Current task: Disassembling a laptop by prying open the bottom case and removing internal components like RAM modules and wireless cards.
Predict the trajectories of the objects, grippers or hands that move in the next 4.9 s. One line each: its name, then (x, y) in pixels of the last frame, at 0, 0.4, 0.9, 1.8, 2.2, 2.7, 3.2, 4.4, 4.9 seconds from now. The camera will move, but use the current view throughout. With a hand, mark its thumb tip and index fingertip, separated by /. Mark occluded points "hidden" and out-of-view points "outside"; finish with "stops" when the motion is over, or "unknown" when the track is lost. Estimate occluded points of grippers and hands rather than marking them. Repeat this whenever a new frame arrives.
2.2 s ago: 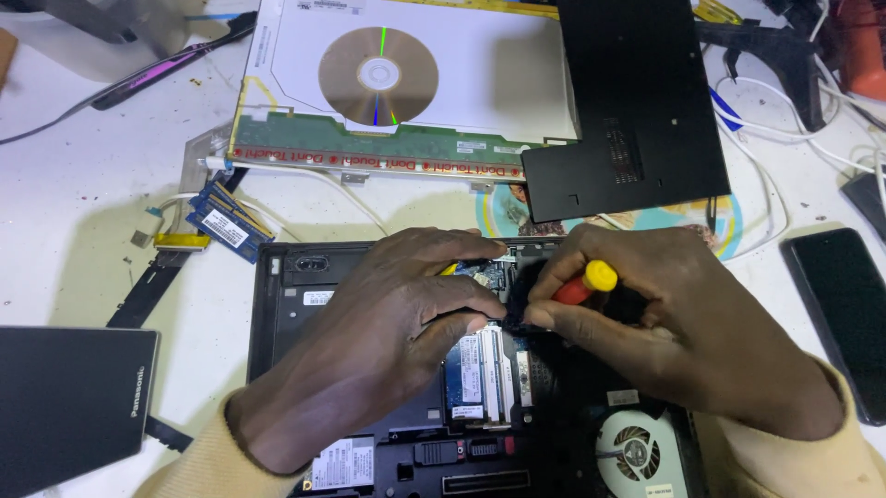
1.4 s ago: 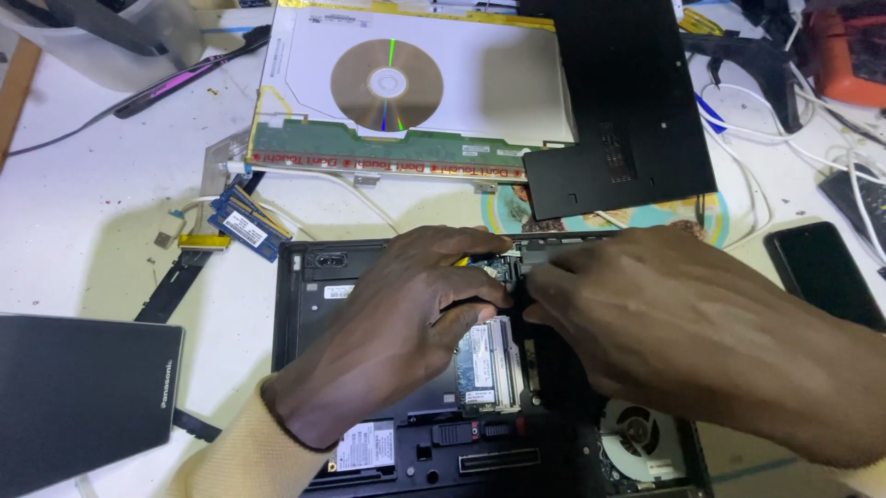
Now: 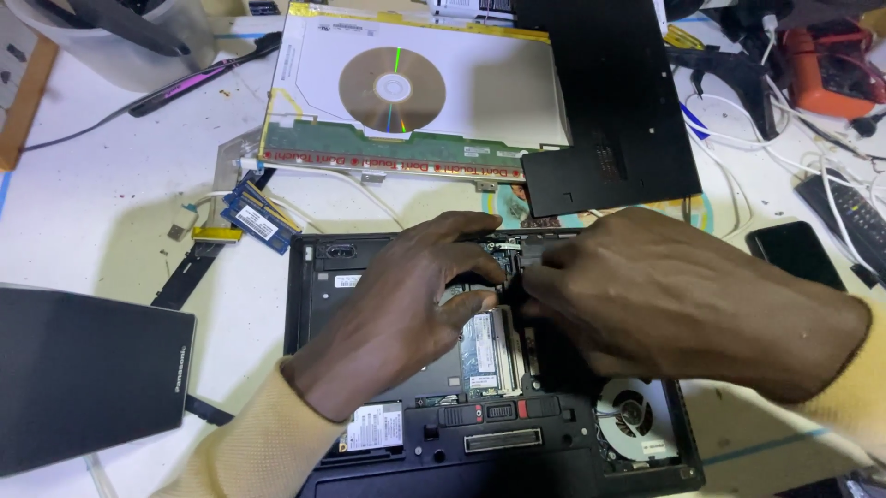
red and yellow screwdriver: hidden hidden (628, 173) (628, 192) (703, 200) (696, 274) (702, 273) (776, 321) (740, 291)
left hand: (487, 300)/(499, 284) (492, 301)/(503, 283) (495, 298)/(504, 289) (326, 232)/(339, 237) (328, 229)/(291, 269) (337, 224)/(300, 273) (321, 201)/(303, 248) (301, 194)/(305, 183) (251, 196)/(205, 226)
right hand: (574, 320)/(566, 306) (591, 312)/(539, 319) (589, 195)/(590, 162) (604, 187)/(608, 175) (681, 219)/(686, 209) (675, 262)/(671, 297) (675, 262)/(662, 248) (735, 281)/(730, 312) (714, 282)/(690, 305)

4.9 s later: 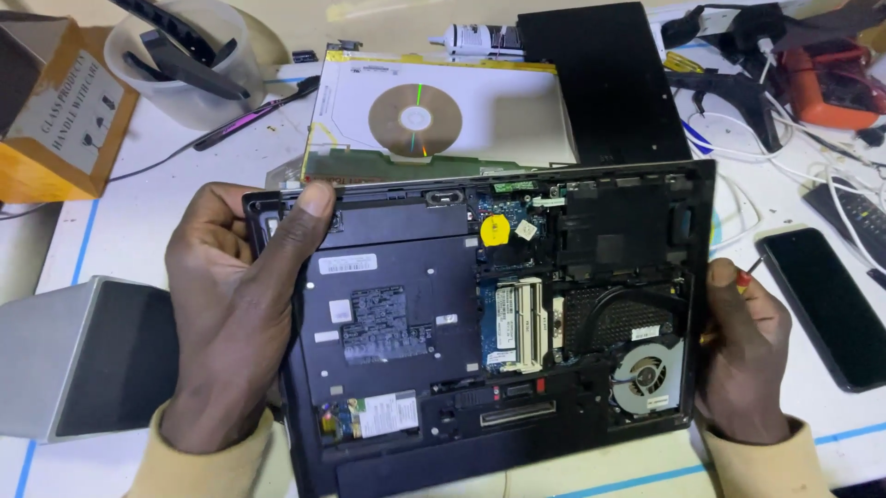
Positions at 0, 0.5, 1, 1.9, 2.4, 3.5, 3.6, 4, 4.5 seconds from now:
black laptop with open underside: (496, 332) (480, 328) (529, 347) (509, 347) stops
red and yellow screwdriver: (742, 279) (717, 274) (740, 295) (638, 250) (552, 212) (637, 227) stops
blue RAM module: (294, 222) (294, 222) (294, 222) (324, 255) (451, 197) (498, 235) stops
left hand: (314, 194)/(277, 219) (325, 204)/(268, 240) (385, 239)/(345, 285) (283, 278)/(325, 240) (429, 210)/(436, 176) (457, 262)/(463, 204) (457, 260)/(463, 205) (458, 257)/(460, 200) (465, 265)/(463, 204)
right hand: (717, 272)/(697, 295) (689, 261)/(666, 268) (681, 283)/(718, 322) (691, 236)/(716, 261) (493, 215)/(486, 154) (554, 262)/(563, 197) (554, 260)/(563, 198) (560, 264)/(569, 198) (562, 261)/(569, 198)

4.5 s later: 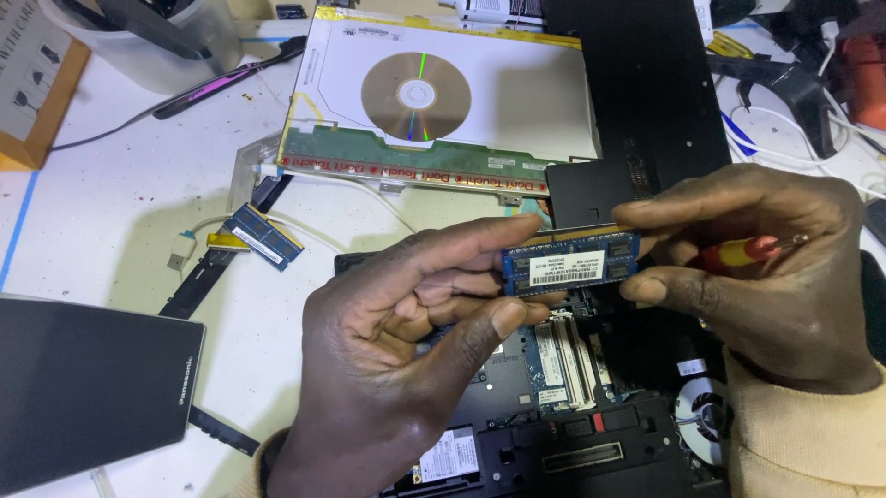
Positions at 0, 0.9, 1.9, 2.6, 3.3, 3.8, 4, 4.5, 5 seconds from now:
red and yellow screwdriver: (739, 252) (617, 263) (642, 288) (670, 236) (663, 236) (761, 198) (777, 200) (805, 276) (836, 390)
blue RAM module: (569, 263) (516, 313) (484, 350) (484, 350) (484, 350) (484, 350) (489, 344) (278, 210) (291, 220)
blue RAM module: (264, 237) hidden (520, 299) (539, 271) (543, 272) (434, 354) (392, 307) (291, 192) (322, 218)
left hand: (529, 309)/(526, 221) (294, 226)/(309, 190) (492, 287)/(511, 237) (493, 279)/(500, 259) (496, 285)/(504, 244) (474, 329)/(468, 334) (502, 366)/(465, 324) (305, 218)/(299, 187) (313, 218)/(295, 175)
right hand: (624, 287)/(640, 209) (564, 275)/(566, 287) (556, 306)/(548, 225) (606, 233)/(602, 252) (602, 235)/(600, 256) (732, 142)/(692, 194) (752, 147)/(714, 197) (774, 231)/(754, 257) (803, 362)/(782, 362)

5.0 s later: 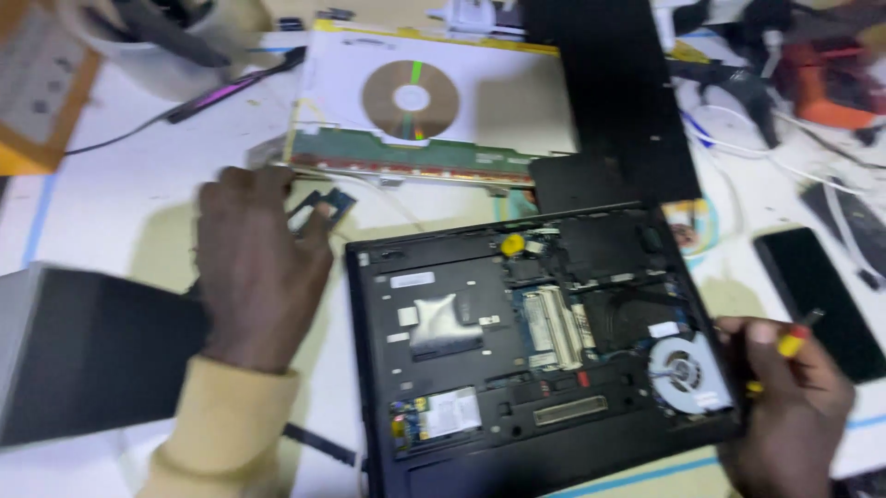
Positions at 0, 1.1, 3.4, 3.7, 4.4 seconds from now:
red and yellow screwdriver: (786, 346) (762, 385) hidden hidden hidden
left hand: (323, 210)/(305, 172) (405, 434)/(417, 435) (408, 431)/(432, 417) (415, 432)/(428, 420) (447, 477)/(423, 413)

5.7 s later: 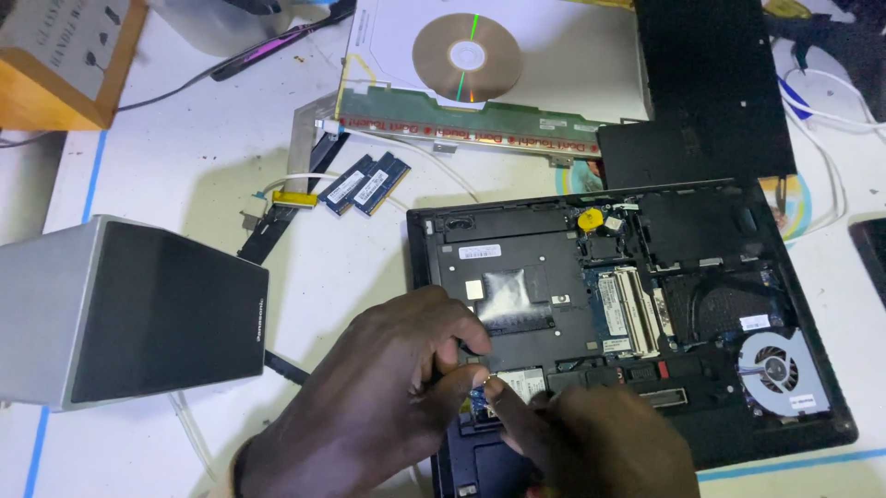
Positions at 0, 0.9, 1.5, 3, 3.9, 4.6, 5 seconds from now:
black laptop with open underside: (616, 335) (616, 335) (616, 335) (608, 345) (637, 339) (649, 290) (647, 280)
red and yellow screwdriver: hidden hidden outside (835, 243) outside outside outside
left hand: (482, 364)/(485, 367) (470, 363)/(479, 364) (468, 359)/(468, 353) (447, 196)/(392, 258) (469, 163)/(422, 181) (407, 151)/(327, 96) (385, 153)/(299, 120)
right hand: (488, 437)/(479, 376) (495, 405)/(523, 470) (644, 347)/(649, 342) (806, 217)/(777, 251) (866, 220)/(825, 237) outside outside/(855, 142)

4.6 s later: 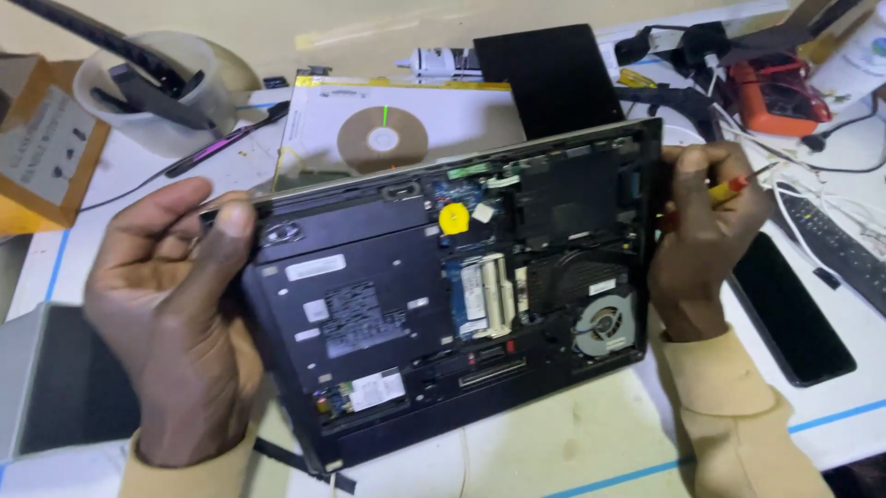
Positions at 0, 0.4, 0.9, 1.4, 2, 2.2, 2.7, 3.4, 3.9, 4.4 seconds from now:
black laptop with open underside: (457, 297) (459, 292) (466, 294) (475, 305) (491, 301) (490, 300) (491, 295) (489, 296) (487, 295) (464, 310)
red and yellow screwdriver: (723, 192) (692, 207) (714, 212) (738, 224) (735, 227) (739, 233) (739, 234) (737, 233) (736, 235) (743, 234)
left hand: (248, 216)/(204, 187) (246, 218)/(190, 203) (246, 226)/(191, 197) (305, 211)/(269, 218) (565, 246)/(532, 257) (551, 238)/(535, 228) (529, 228)/(547, 212) (518, 212)/(536, 218) (518, 206)/(536, 199) (486, 252)/(452, 205)
right hand: (693, 150)/(670, 166) (662, 173)/(623, 178) (683, 180)/(666, 237) (705, 187)/(685, 240) (711, 188)/(670, 229) (711, 193)/(667, 218) (715, 193)/(668, 214) (710, 195)/(670, 219) (709, 195)/(664, 218) (722, 193)/(676, 213)

